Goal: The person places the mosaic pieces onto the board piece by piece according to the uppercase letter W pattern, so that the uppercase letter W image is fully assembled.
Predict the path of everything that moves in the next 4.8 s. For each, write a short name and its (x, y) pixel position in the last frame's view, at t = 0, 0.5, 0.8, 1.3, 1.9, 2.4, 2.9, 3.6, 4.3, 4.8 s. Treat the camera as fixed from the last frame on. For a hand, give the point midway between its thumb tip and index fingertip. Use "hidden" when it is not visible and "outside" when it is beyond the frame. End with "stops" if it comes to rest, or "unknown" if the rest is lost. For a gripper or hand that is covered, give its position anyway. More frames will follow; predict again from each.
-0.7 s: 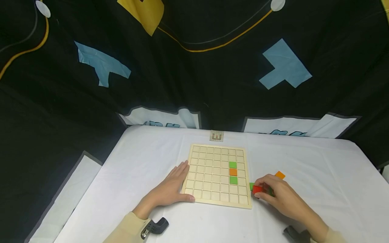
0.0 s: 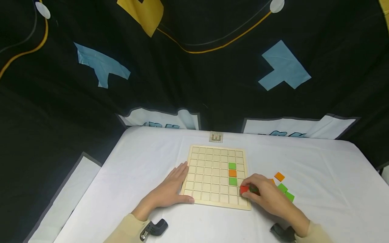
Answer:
red quarter-circle tile: (244, 190) (237, 190) (235, 190) stops
right hand: (236, 190) (229, 190) (227, 190) (226, 190) (226, 189) (231, 186) (253, 186) (277, 194) (283, 196) (283, 196)

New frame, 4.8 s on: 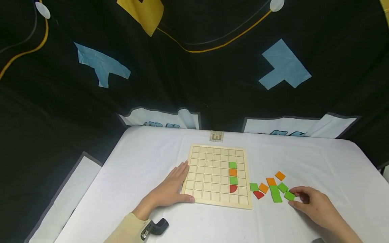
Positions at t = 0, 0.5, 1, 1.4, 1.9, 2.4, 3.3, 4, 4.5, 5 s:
green square tile: (289, 196) (289, 195) (282, 191) (267, 190) (252, 189) (242, 188) (226, 186) stops
right hand: (284, 195) (284, 194) (277, 192) (261, 190) (246, 189) (237, 188) (221, 187) (220, 188) (219, 188) (227, 186)

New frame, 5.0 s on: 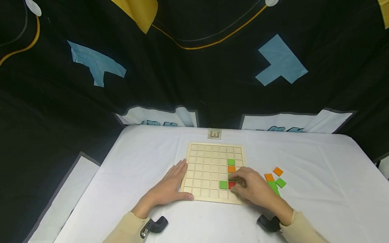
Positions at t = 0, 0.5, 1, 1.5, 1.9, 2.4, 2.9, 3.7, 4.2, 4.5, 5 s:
orange square tile: (262, 183) (262, 183) (262, 183) (262, 184) (262, 184) (261, 182) (260, 181) (260, 176) (256, 175) (251, 175) (241, 176)
right hand: (225, 183) (246, 178) (258, 181) (257, 183) (257, 184) (255, 182) (255, 181) (255, 177) (251, 176) (246, 176) (236, 176)

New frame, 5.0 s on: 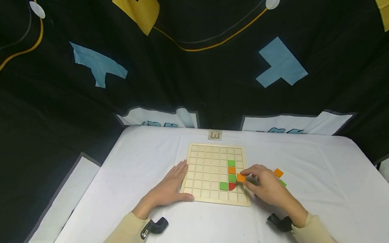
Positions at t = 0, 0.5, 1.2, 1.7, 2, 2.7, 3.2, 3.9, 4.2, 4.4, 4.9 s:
orange square tile: (241, 178) (229, 181) (220, 185) (217, 185) stops
right hand: (237, 178) (225, 181) (216, 184) (213, 185) (212, 185) (210, 185) (213, 183) (243, 182) (255, 182) (263, 180) (272, 181)

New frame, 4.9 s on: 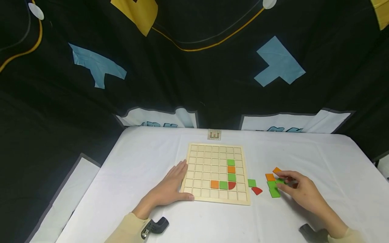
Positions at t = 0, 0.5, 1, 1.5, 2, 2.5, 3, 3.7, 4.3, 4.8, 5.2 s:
green square tile: (280, 182) (280, 182) (280, 182) (281, 182) (281, 182) (278, 178) (268, 176) (249, 172) (234, 174) (224, 175) (220, 176)
right hand: (271, 179) (274, 180) (276, 182) (276, 182) (277, 182) (274, 179) (263, 177) (244, 172) (230, 174) (220, 175) (216, 175)

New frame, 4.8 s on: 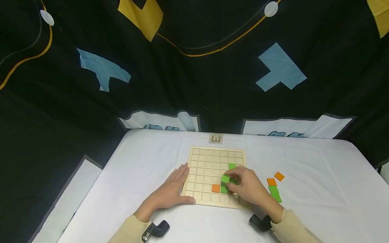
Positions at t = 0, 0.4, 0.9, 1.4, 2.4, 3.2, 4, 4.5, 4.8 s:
green square tile: (226, 179) (221, 179) (218, 179) stops
right hand: (221, 179) (217, 179) (213, 179) (212, 179) (213, 178) (215, 186) (214, 185) (215, 182) (226, 177)

